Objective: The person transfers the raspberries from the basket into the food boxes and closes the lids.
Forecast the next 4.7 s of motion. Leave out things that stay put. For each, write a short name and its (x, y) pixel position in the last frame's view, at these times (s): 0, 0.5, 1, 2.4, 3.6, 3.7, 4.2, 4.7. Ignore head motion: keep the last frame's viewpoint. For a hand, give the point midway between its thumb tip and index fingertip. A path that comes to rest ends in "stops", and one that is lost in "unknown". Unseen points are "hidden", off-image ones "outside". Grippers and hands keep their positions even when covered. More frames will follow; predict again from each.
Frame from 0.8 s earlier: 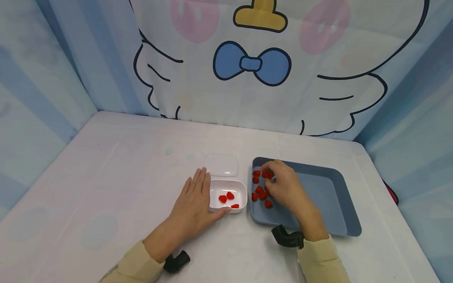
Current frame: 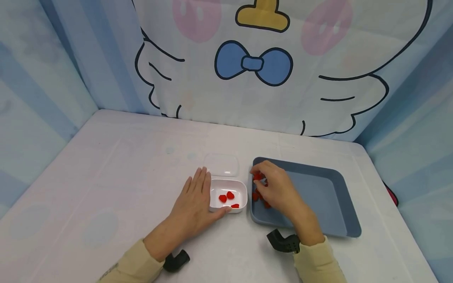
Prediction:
red raspberry: (258, 176) (244, 182) (237, 187) (235, 200) stops
right hand: (253, 178) (240, 184) (234, 190) (254, 176) (270, 180) (269, 181) (266, 184) (266, 186)

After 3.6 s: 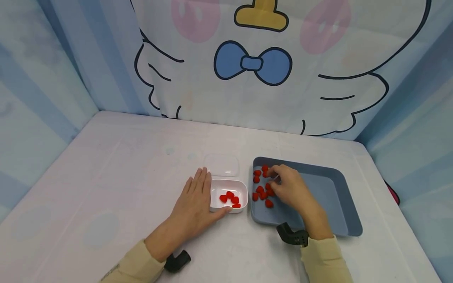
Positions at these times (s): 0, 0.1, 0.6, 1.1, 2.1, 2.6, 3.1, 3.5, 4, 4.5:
red raspberry: (268, 186) (268, 186) (268, 187) (269, 185) (268, 179) (267, 175) (262, 174) (251, 177) (237, 182) (230, 185)
right hand: (270, 179) (270, 181) (267, 184) (266, 186) (265, 180) (262, 176) (258, 175) (248, 179) (235, 185) (228, 188)

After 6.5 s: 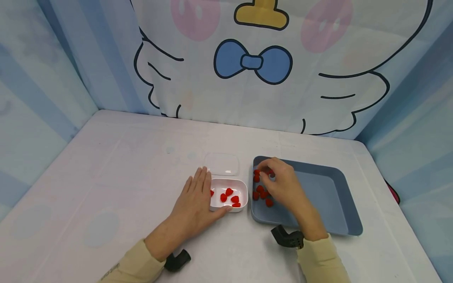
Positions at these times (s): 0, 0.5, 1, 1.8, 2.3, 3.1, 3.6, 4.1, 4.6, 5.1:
red raspberry: (260, 189) (260, 189) (260, 189) (259, 189) (260, 186) (263, 183) (263, 181) (263, 177) (260, 175) (253, 176)
right hand: (260, 171) (260, 180) (258, 185) (257, 188) (260, 185) (261, 185) (262, 183) (261, 179) (257, 176) (250, 177)

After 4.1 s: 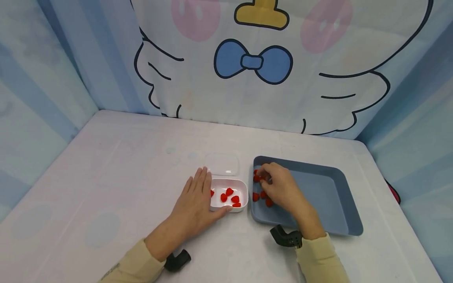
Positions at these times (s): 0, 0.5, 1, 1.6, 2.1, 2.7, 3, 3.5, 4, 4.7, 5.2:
red raspberry: (263, 177) (260, 175) (254, 176) (239, 181) (228, 184) (214, 187) stops
right hand: (261, 179) (257, 176) (251, 177) (236, 182) (226, 186) (226, 185) (238, 177) (253, 169) (258, 169) (259, 175) (257, 177)

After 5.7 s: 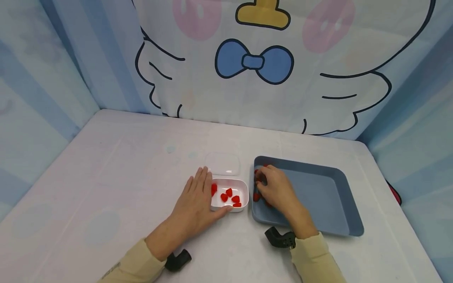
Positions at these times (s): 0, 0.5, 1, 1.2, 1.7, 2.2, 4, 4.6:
red raspberry: (258, 179) (259, 179) (260, 176) (260, 175) (257, 174) (251, 176) (238, 190) (238, 190)
right hand: (258, 181) (258, 181) (259, 179) (258, 177) (254, 175) (249, 178) (241, 181) (259, 177)

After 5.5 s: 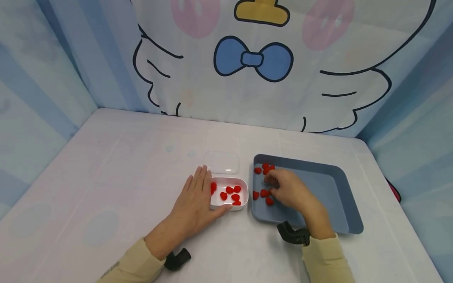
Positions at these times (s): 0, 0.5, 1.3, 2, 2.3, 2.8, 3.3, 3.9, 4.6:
red raspberry: hidden (271, 189) (271, 187) (269, 179) (267, 175) (260, 174) (251, 175) (239, 179) (230, 182)
right hand: (269, 186) (270, 188) (268, 185) (265, 180) (261, 177) (254, 175) (247, 176) (237, 181) (228, 183)

